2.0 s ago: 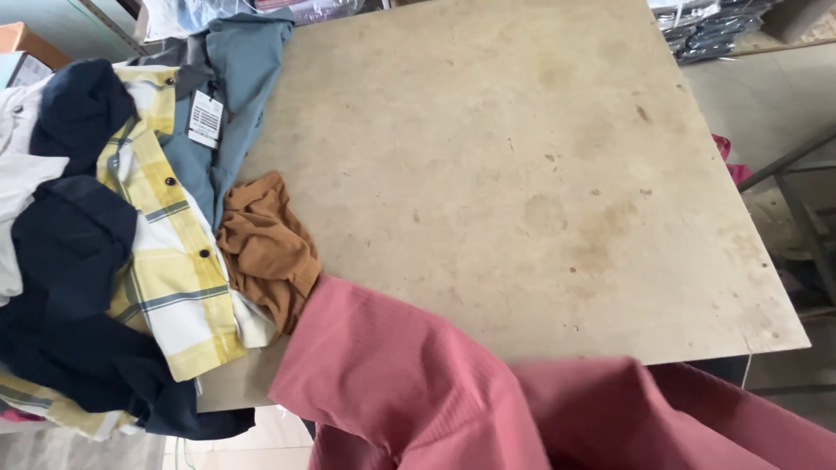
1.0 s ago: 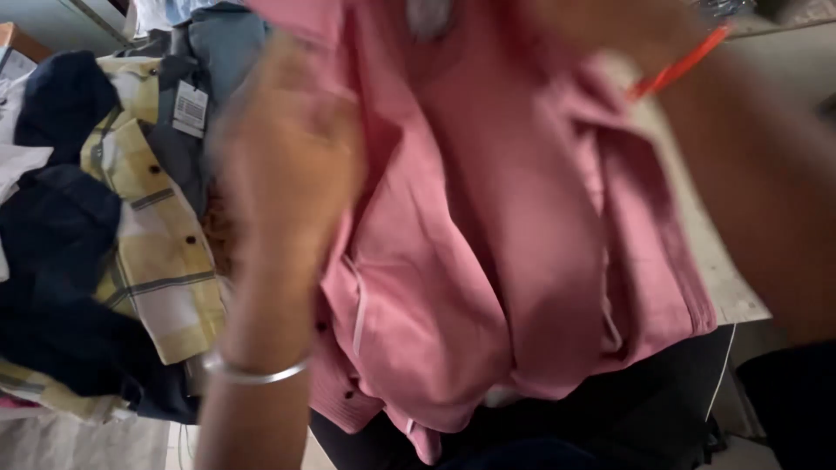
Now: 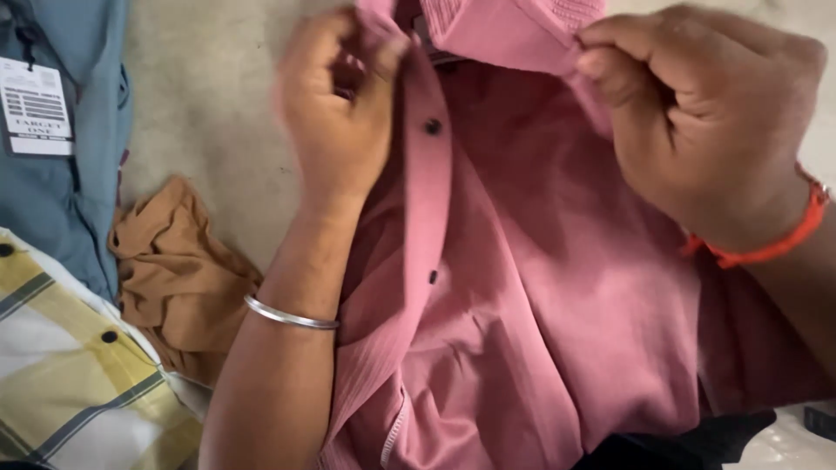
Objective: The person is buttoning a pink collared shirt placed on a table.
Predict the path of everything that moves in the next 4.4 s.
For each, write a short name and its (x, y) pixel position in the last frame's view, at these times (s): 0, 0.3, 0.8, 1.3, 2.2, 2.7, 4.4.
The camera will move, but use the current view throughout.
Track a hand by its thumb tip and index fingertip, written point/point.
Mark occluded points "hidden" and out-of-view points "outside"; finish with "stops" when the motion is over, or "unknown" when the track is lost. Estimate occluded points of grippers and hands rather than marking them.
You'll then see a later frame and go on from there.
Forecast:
pink collared shirt: (522, 255) (512, 261) (510, 255) (505, 268) (529, 278) (519, 280) (521, 268)
left hand: (410, 55)/(387, 34) (423, 49)/(371, 14) (479, 142)/(441, 134) (487, 202)/(468, 155) (487, 197)/(491, 179) (500, 191)/(485, 159) (418, 151)/(424, 145)
right hand: (592, 67)/(596, 51) (504, 162)/(509, 101) (504, 142)/(516, 111) (503, 147)/(515, 126) (543, 164)/(542, 146) (559, 173)/(552, 157) unknown

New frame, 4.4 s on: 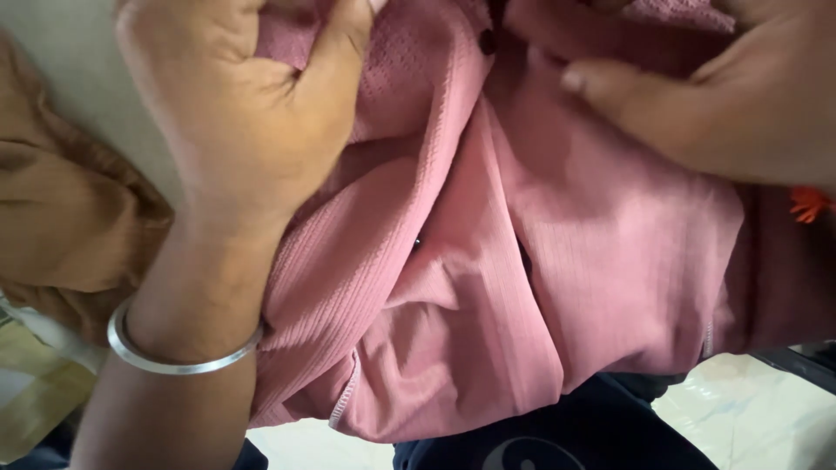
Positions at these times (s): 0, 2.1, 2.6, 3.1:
pink collared shirt: (509, 196) (429, 218) (439, 176) (432, 242)

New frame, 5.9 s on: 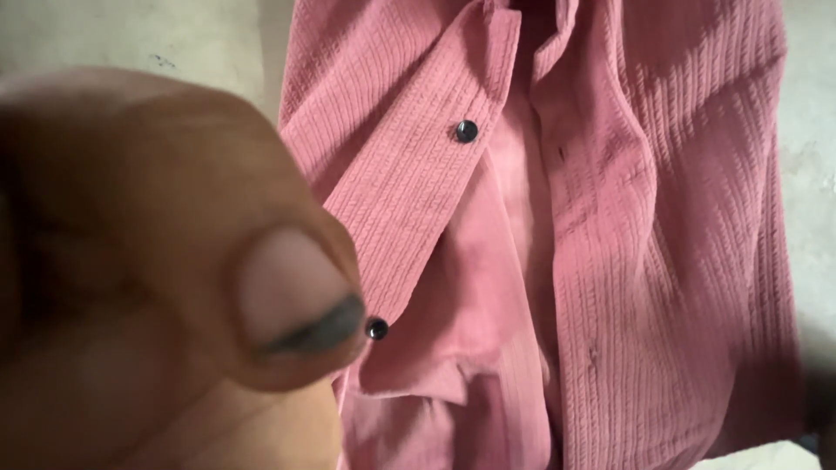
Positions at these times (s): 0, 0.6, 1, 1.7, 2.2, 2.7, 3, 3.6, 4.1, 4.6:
pink collared shirt: (536, 235) (536, 235) (547, 209) (530, 245) (515, 265) (524, 278) (520, 268) (533, 270) (529, 271) (525, 272)
left hand: (420, 158)/(391, 125) (508, 127)/(474, 77) (494, 167)/(472, 112) (485, 170)/(481, 154) (478, 172)/(476, 160) (486, 166)/(486, 169) (521, 181)/(510, 171) (538, 207)/(520, 179) (541, 201)/(529, 171) (540, 200)/(529, 177)

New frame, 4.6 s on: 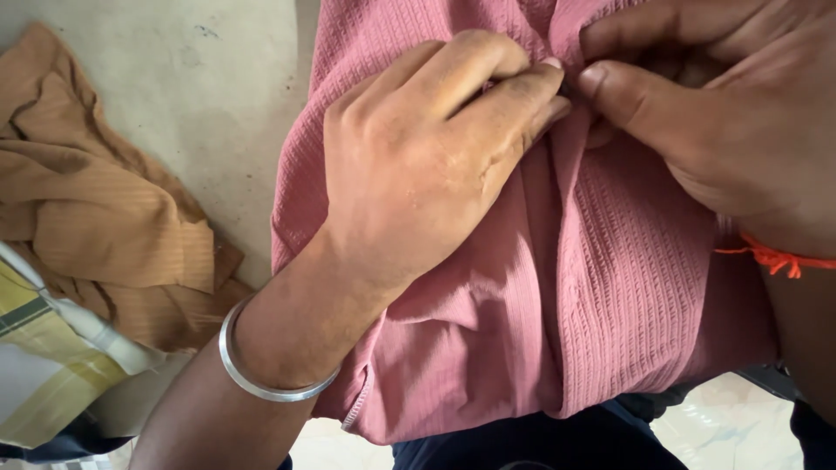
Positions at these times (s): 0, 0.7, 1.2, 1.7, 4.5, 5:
pink collared shirt: (542, 202) (534, 208) (535, 211) (528, 214) (620, 264) outside
left hand: (559, 112)/(544, 85) (547, 110)/(551, 74) (534, 110)/(536, 79) (529, 105)/(517, 36) unknown
right hand: (596, 70)/(594, 46) (581, 85)/(589, 40) (578, 78)/(590, 40) (542, 122)/(541, 64) outside unknown

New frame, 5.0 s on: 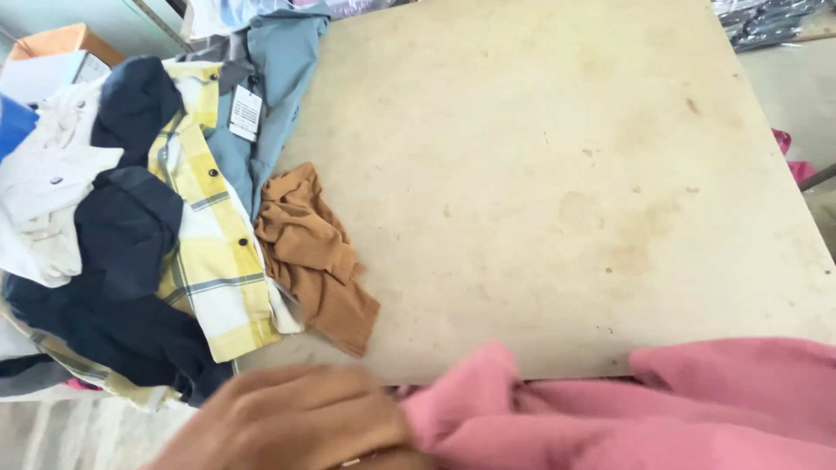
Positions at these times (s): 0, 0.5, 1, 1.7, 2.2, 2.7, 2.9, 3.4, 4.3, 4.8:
pink collared shirt: (614, 418) (554, 209) (540, 201) (531, 195) (529, 202) (529, 201) (529, 197) (527, 180) (550, 188) (553, 191)
left hand: (401, 453)/(382, 445) (421, 42)/(415, 41) (500, 175)/(506, 150) (492, 173)/(476, 174) (482, 176)/(461, 167) (475, 168)/(464, 167) (496, 161)/(485, 160) (515, 175)/(516, 148) (531, 194)/(525, 173) (531, 200)/(531, 190)

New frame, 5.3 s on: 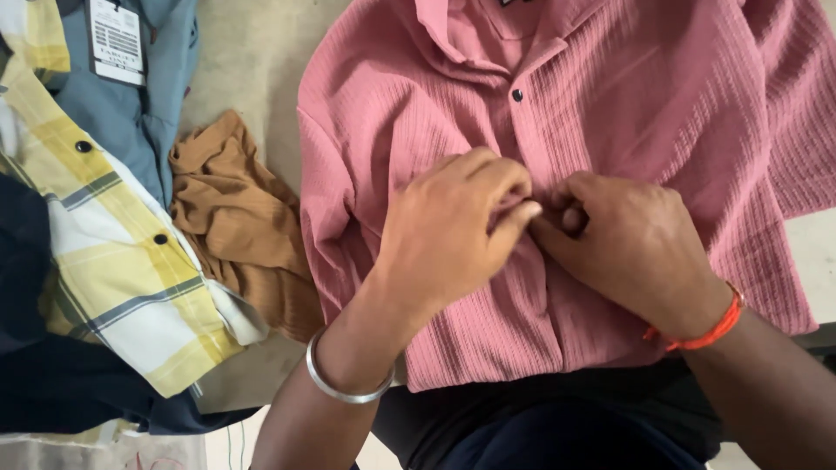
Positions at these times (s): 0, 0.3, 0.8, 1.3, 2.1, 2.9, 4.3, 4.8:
pink collared shirt: (549, 196) (554, 200) (555, 217) (554, 206) (552, 216) (544, 208) stops
left hand: (544, 216)/(520, 203) (598, 383)/(541, 363) (575, 435)/(543, 452) (530, 299)/(525, 241) (494, 231)/(514, 163) (521, 184)/(514, 169) (533, 172)/(529, 153) (531, 165)/(528, 160)
right hand: (534, 222)/(561, 212) (561, 212)/(573, 207) (565, 198)/(576, 194) (578, 319)/(587, 237) (523, 256)/(553, 200) (551, 191)/(553, 154) (565, 168)/(561, 158) (560, 161)/(552, 152)

